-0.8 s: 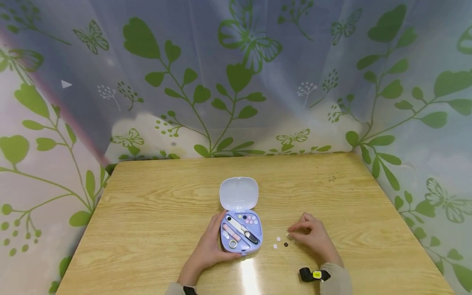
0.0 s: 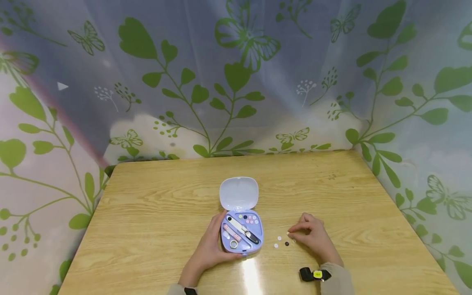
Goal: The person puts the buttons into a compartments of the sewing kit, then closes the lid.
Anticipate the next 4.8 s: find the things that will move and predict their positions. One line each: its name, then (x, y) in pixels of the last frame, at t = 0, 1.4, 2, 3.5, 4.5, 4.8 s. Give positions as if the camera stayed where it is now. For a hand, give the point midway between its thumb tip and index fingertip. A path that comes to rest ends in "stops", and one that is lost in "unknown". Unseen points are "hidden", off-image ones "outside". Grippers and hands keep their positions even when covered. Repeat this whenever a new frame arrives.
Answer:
pale yellow-green button: (288, 234) (288, 232) (287, 230) (267, 218) (251, 224) (251, 226)
right hand: (287, 229) (286, 228) (285, 226) (268, 215) (251, 221) (250, 223)

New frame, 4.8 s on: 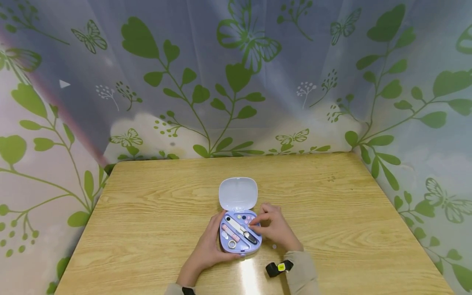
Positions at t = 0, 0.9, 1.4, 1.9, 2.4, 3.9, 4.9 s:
right hand: (249, 223) (250, 221) (260, 219) (271, 221) (275, 229) stops

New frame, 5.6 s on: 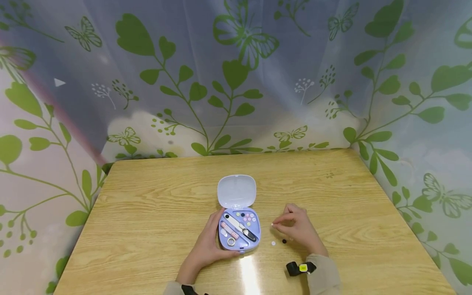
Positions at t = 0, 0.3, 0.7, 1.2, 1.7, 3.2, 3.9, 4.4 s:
white button: (272, 225) (269, 221) (263, 218) (255, 220) (253, 223) stops
right hand: (271, 222) (268, 219) (263, 217) (254, 219) (252, 222) (256, 219) (266, 221) (272, 226)

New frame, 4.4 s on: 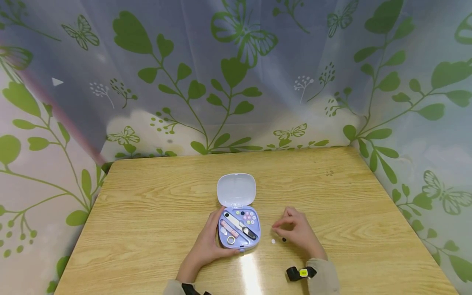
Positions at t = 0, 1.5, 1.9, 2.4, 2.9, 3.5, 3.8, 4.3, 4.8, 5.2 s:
white button: (273, 241) (273, 240) (273, 239) (272, 239) (272, 238) (270, 233) stops
right hand: (271, 225) (272, 236) (271, 235) (272, 235) (271, 234) (270, 230) (268, 225) stops

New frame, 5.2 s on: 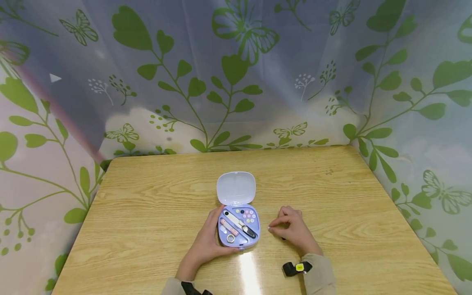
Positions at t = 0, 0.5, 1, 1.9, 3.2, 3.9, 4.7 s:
white button: (269, 229) (266, 221) (256, 221) (253, 224) stops
right hand: (268, 224) (265, 219) (255, 220) (252, 221) (286, 225) (288, 230) (289, 230)

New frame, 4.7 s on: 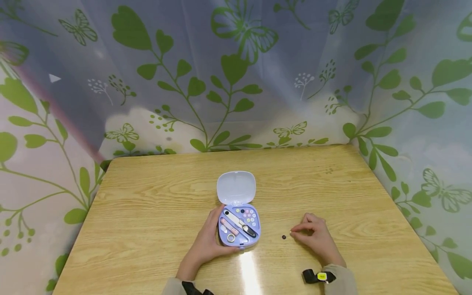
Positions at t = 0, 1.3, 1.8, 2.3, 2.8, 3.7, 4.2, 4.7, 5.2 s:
cream button: (290, 232) (278, 219) (262, 216) (258, 220) stops
right hand: (289, 229) (277, 217) (262, 215) (256, 217) (254, 218) (252, 217) (250, 216) (254, 212) (271, 213)

